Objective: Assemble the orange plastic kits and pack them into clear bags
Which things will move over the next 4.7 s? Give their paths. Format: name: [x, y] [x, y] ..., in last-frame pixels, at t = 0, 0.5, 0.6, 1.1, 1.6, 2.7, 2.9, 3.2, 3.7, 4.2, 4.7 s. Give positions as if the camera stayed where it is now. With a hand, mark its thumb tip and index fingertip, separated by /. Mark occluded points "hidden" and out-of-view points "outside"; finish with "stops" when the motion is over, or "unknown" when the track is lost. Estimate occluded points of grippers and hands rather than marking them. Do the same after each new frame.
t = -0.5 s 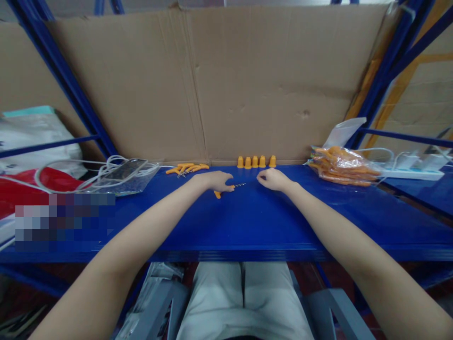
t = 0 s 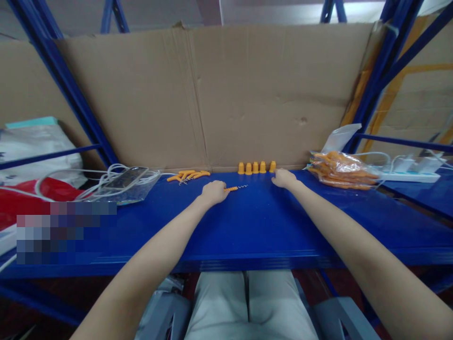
orange T-handle corkscrew: [229, 190] [229, 188] [230, 189] [231, 187] [232, 187] [233, 183] stops
orange plastic corkscrew sleeve: [273, 166] [273, 166] [273, 167] [276, 169] [280, 173] [264, 181] [261, 182] [257, 182] stops
left hand: [227, 190]/[224, 190] [227, 190]/[226, 187] [227, 190]/[227, 188] [228, 191]/[228, 187] [227, 191]/[226, 188] [232, 188]/[230, 180] [233, 188]/[231, 181] [238, 189]/[236, 182] [236, 186]/[235, 180] stops
right hand: [272, 177]/[272, 174] [266, 173]/[268, 168] [266, 172]/[268, 168] [271, 171]/[272, 173] [274, 177]/[273, 179] [268, 185]/[261, 179] [264, 185]/[257, 179] [258, 185]/[250, 179] [256, 187]/[252, 175] [257, 177]/[257, 181] [256, 179]/[259, 182]

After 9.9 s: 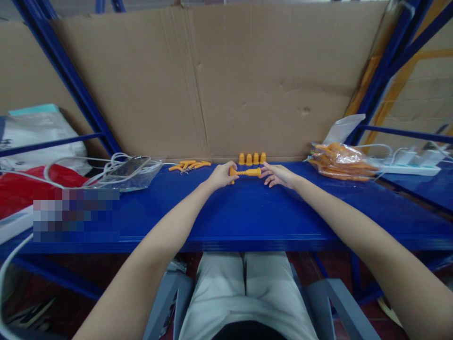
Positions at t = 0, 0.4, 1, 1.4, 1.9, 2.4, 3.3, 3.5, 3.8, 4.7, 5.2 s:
orange T-handle corkscrew: [236, 173] [237, 172] [274, 164] [276, 165] stops
orange plastic corkscrew sleeve: [255, 172] [256, 172] [279, 165] [283, 171] hidden hidden hidden hidden hidden hidden hidden
orange T-handle corkscrew: hidden hidden hidden hidden hidden [185, 165] [218, 169] [227, 174] [222, 174] [225, 178] [225, 179]
left hand: [237, 178]/[235, 171] [238, 178]/[238, 170] [226, 176]/[226, 169] [208, 174]/[199, 166] [195, 174]/[190, 168] [188, 166]/[190, 164] [225, 170]/[226, 170] [231, 175]/[234, 174] [219, 175]/[222, 168] [224, 179]/[221, 180] [226, 179]/[222, 180]
right hand: [261, 162]/[258, 170] [257, 173]/[257, 170] [277, 168]/[273, 163] [283, 174]/[280, 171] [276, 172]/[277, 170] [276, 170]/[275, 169] [272, 173]/[271, 173] [271, 173]/[270, 174] [272, 174]/[271, 175] [267, 170]/[265, 165] [260, 165]/[258, 158]

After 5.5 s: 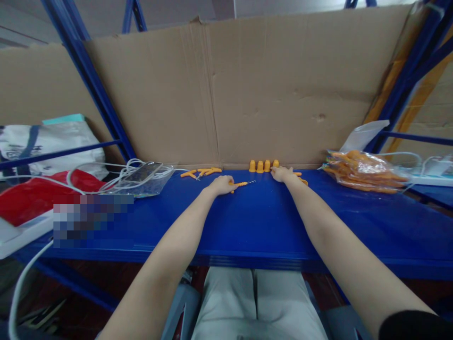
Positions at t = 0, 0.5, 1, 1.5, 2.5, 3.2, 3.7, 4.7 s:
orange T-handle corkscrew: [237, 185] [237, 185] [238, 180] [241, 179] [242, 181] [245, 181] [246, 179] [243, 178]
orange plastic corkscrew sleeve: [275, 165] [273, 145] [259, 167] [267, 179] [270, 177] [266, 180] [266, 180] [262, 177]
left hand: [237, 186]/[233, 187] [237, 187]/[233, 186] [238, 184]/[234, 178] [241, 183]/[238, 176] [242, 184]/[240, 178] [245, 184]/[243, 179] [247, 182]/[247, 176] [242, 180]/[245, 176]
right hand: [271, 169]/[270, 168] [270, 152]/[268, 149] [265, 174]/[260, 171] [271, 181]/[265, 176] [274, 180]/[268, 175] [269, 182]/[262, 175] [267, 183]/[261, 172] [266, 173]/[266, 173]

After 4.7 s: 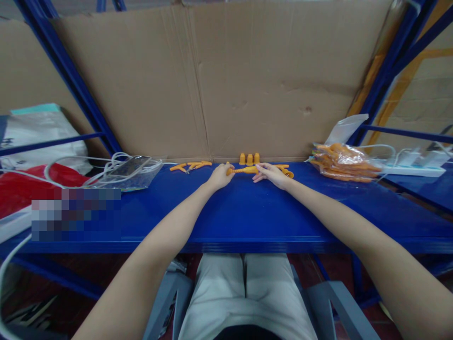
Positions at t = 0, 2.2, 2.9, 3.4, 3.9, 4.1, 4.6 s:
right hand: [255, 166]/[254, 166] [254, 169]/[253, 167] [254, 164]/[259, 174] [255, 165]/[254, 169] [256, 163]/[256, 174] stops

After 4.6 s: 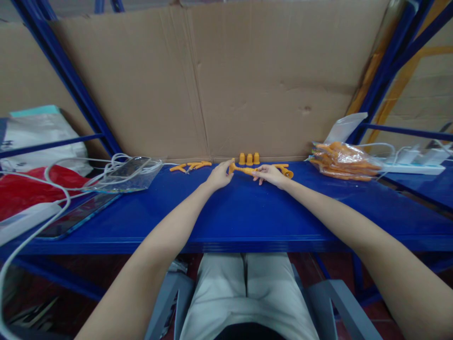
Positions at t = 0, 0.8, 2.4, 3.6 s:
orange T-handle corkscrew: [234, 168] [265, 165] [270, 164] [270, 164]
orange plastic corkscrew sleeve: [251, 172] [268, 170] hidden hidden
left hand: [231, 174]/[234, 163] [234, 177]/[237, 168] [195, 175]/[198, 167] [208, 162]/[211, 162]
right hand: [251, 173]/[253, 174] [267, 169]/[271, 171] [269, 169]/[267, 165] [269, 171]/[267, 170]

